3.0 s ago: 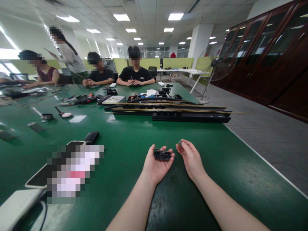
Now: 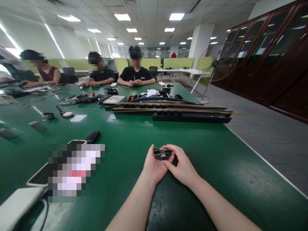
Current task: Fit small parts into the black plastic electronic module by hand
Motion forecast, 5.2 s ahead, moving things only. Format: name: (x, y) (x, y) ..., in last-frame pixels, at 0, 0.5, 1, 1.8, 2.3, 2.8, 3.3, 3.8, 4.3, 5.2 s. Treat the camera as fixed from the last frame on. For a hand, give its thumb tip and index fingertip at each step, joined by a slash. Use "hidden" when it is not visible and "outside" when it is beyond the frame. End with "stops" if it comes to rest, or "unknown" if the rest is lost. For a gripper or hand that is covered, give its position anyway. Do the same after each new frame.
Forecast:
black plastic electronic module: (163, 154) (162, 152) (162, 152) (166, 148) (166, 149) (165, 148) (164, 149) (163, 149) (164, 150) (165, 152)
left hand: (155, 145)/(164, 147) (153, 143)/(165, 146) (152, 142)/(165, 146) (158, 143)/(170, 143) (158, 144)/(170, 142) (157, 143)/(168, 143) (157, 144)/(168, 144) (155, 144)/(167, 143) (157, 144)/(168, 145) (158, 144)/(167, 146)
right hand: (167, 161)/(165, 148) (168, 158)/(165, 148) (168, 159)/(166, 146) (171, 153)/(170, 144) (170, 153)/(170, 143) (170, 153)/(169, 144) (172, 152)/(169, 144) (177, 147)/(172, 143) (176, 147)/(172, 144) (169, 156)/(168, 151)

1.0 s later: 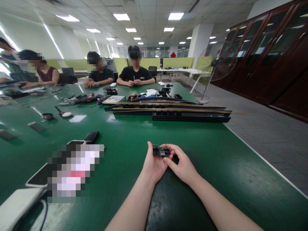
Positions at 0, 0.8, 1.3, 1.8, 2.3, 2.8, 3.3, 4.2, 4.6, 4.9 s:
left hand: (151, 142)/(164, 146) (158, 143)/(169, 143) (158, 144)/(169, 142) (156, 143)/(167, 143) (156, 144)/(167, 143) (154, 144)/(166, 143) (157, 144)/(167, 144) stops
right hand: (167, 159)/(165, 146) (170, 153)/(169, 144) (170, 152)/(169, 142) (169, 153)/(168, 144) (171, 152)/(168, 144) (177, 147)/(171, 143) (176, 147)/(172, 143) (168, 155)/(167, 150) (172, 151)/(172, 146) (175, 148)/(177, 144)

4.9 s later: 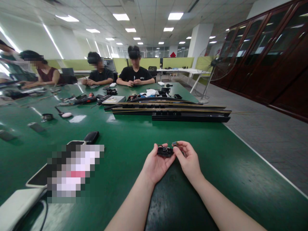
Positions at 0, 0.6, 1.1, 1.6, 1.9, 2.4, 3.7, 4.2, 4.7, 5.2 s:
small gray flat part: (175, 144) (178, 141) (180, 141) (181, 141) (181, 141) (181, 141) (169, 147) hidden hidden hidden
right hand: (174, 148)/(176, 144) (179, 145)/(180, 141) (182, 143)/(182, 140) (183, 143)/(182, 141) (182, 143)/(182, 140) (182, 143)/(181, 140) (171, 152)/(169, 145) (167, 158)/(162, 152) stops

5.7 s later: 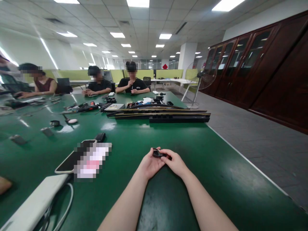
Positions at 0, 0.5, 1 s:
black plastic electronic module: (160, 154) (164, 149) (163, 147)
left hand: (154, 148)/(160, 149) (160, 149)/(161, 145) (158, 148)/(159, 143)
right hand: (162, 159)/(159, 152) (168, 152)/(168, 144) (167, 150)/(168, 144)

